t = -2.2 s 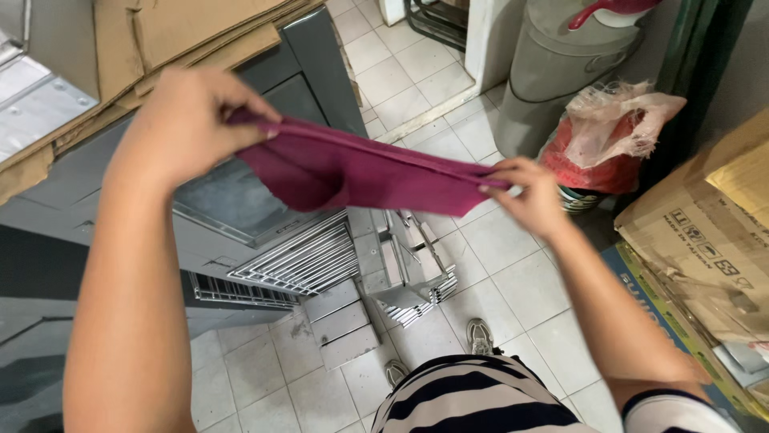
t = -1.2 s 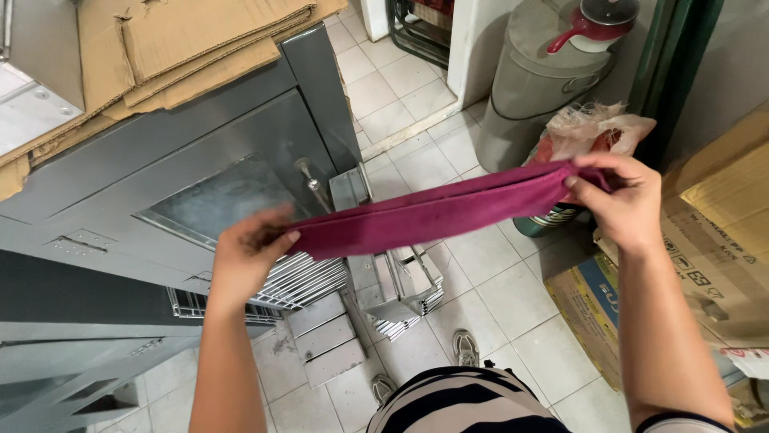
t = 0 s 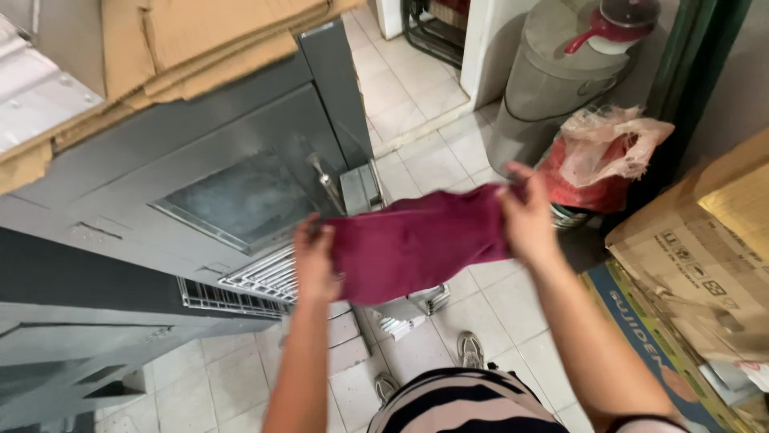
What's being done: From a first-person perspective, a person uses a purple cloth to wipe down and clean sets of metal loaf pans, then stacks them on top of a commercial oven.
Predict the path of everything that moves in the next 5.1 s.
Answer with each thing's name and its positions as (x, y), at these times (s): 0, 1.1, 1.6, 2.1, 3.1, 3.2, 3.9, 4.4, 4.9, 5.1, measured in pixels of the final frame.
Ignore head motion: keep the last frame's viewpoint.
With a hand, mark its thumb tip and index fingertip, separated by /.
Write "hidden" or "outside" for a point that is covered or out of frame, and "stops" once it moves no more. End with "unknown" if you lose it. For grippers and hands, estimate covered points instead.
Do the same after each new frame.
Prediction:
purple cloth: (415, 243) (450, 240) (461, 233) (407, 237) (400, 190) (391, 186) (396, 213) (380, 217) (372, 222) (394, 220)
metal loaf pan set: (364, 202) (364, 202) (364, 202) (359, 192) (355, 146) (349, 150) (332, 168) (316, 201) (295, 225) (288, 235)
left hand: (335, 232)/(322, 219) (458, 322)/(453, 275) (420, 280)/(363, 251) (418, 293)/(365, 255) (415, 285)/(369, 248) (415, 288)/(371, 249) (416, 290)/(370, 249) (423, 292)/(377, 259) (421, 290)/(380, 267) (418, 289)/(375, 267)
right hand: (503, 199)/(511, 172) (434, 231)/(428, 229) (427, 241)/(425, 231) (396, 239)/(389, 232) (406, 183)/(410, 185) (389, 195)/(395, 199) (395, 215)/(396, 213) (363, 239)/(359, 231) (363, 243)/(372, 241) (403, 207)/(405, 209)

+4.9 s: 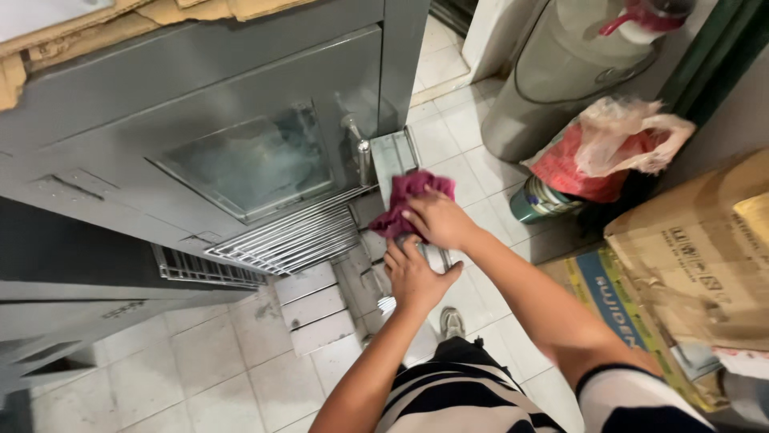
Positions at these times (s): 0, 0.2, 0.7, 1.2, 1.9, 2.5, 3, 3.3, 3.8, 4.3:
purple cloth: (411, 200) (436, 199) (392, 146) (406, 167) (421, 158) (401, 174) (438, 192) (533, 191) (576, 217) (478, 233)
metal loaf pan set: (406, 207) (408, 207) (408, 211) (415, 214) (419, 220) (424, 227) (417, 212) (421, 210) (450, 219) (449, 218)
left hand: (461, 276)/(418, 249) (461, 275)/(416, 249) (462, 274)/(418, 250) (461, 273)/(419, 247) (476, 280)/(399, 269) (476, 280)/(407, 268) (473, 275)/(413, 236) (462, 231)/(403, 194) (447, 250)/(430, 175) (421, 275)/(436, 214)
right hand: (401, 222)/(408, 219) (452, 186)/(445, 188) (390, 174)/(386, 154) (416, 192)/(416, 187) (428, 171)/(421, 164) (404, 199)/(399, 184) (450, 183)/(443, 182) (575, 169)/(551, 169) (616, 204)/(598, 200) (501, 204)/(489, 210)

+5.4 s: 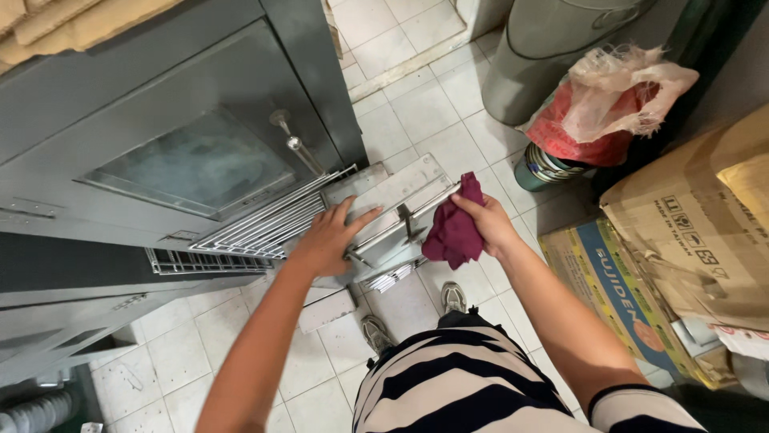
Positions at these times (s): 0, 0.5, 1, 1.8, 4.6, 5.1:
purple cloth: (455, 226) (478, 272) (471, 279) (507, 220) outside outside
metal loaf pan set: (387, 216) (376, 234) (374, 224) (398, 205) outside hidden
left hand: (349, 270)/(380, 215) (326, 266)/(378, 236) (330, 238)/(382, 210) (364, 213)/(372, 156) outside unknown
right hand: (451, 202)/(455, 207) (456, 267)/(462, 267) (457, 293)/(460, 281) (495, 226)/(504, 221) unknown

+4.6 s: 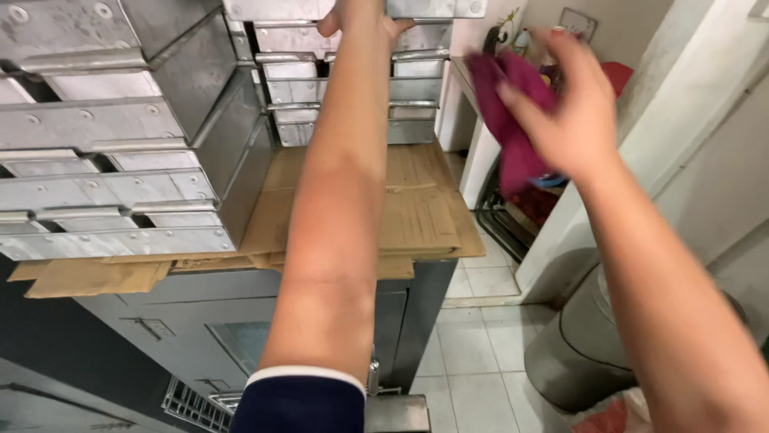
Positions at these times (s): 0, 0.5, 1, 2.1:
purple cloth: (511, 118) (486, 42) (467, 21) (450, 9)
metal loaf pan set: (361, 8) outside outside outside
left hand: (356, 26)/(354, 35) (293, 19)/outside (282, 17)/outside outside
right hand: (510, 102)/(536, 56) (463, 14)/outside (448, 4)/outside outside

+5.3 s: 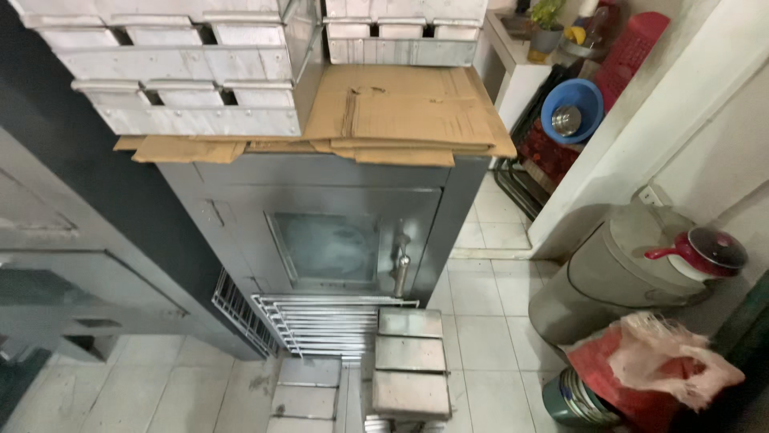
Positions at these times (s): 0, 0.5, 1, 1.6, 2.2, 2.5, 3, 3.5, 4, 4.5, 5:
purple cloth: hidden outside outside (368, 405) (323, 366) (316, 362) (286, 365) (306, 353) (345, 358) (348, 349) (343, 359)

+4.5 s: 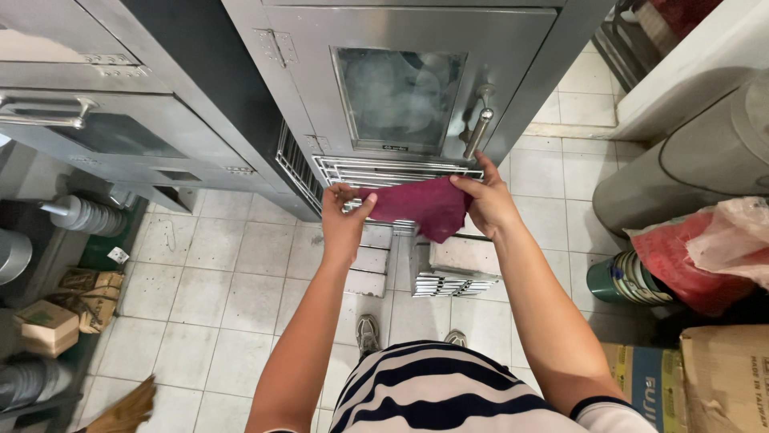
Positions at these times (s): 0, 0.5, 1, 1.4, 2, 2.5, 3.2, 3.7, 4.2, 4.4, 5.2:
purple cloth: (421, 204) (416, 213) (419, 245) (412, 273) (406, 319) (405, 338) (413, 336) (551, 382) outside outside (577, 215)
metal loaf pan set: (367, 260) (367, 260) (367, 260) (367, 260) (367, 260) (350, 237) (336, 262) (345, 281) (454, 220) (498, 206) (511, 198)
left hand: (376, 201)/(351, 196) (376, 215)/(387, 203) (418, 233)/(425, 223) (370, 277)/(363, 277) (357, 279)/(355, 288) (356, 288)/(357, 298) (338, 331)/(328, 320) (308, 349)/(310, 335) (389, 240)/(393, 243) (426, 226)/(428, 232) (434, 209)/(410, 221)
right hand: (454, 186)/(480, 162) (447, 220)/(444, 197) (417, 254)/(418, 247) (406, 281)/(413, 282) (407, 323)/(410, 319) (408, 341)/(410, 340) (417, 343)/(419, 338) (554, 401)/(552, 398) outside outside (578, 245)/(575, 236)

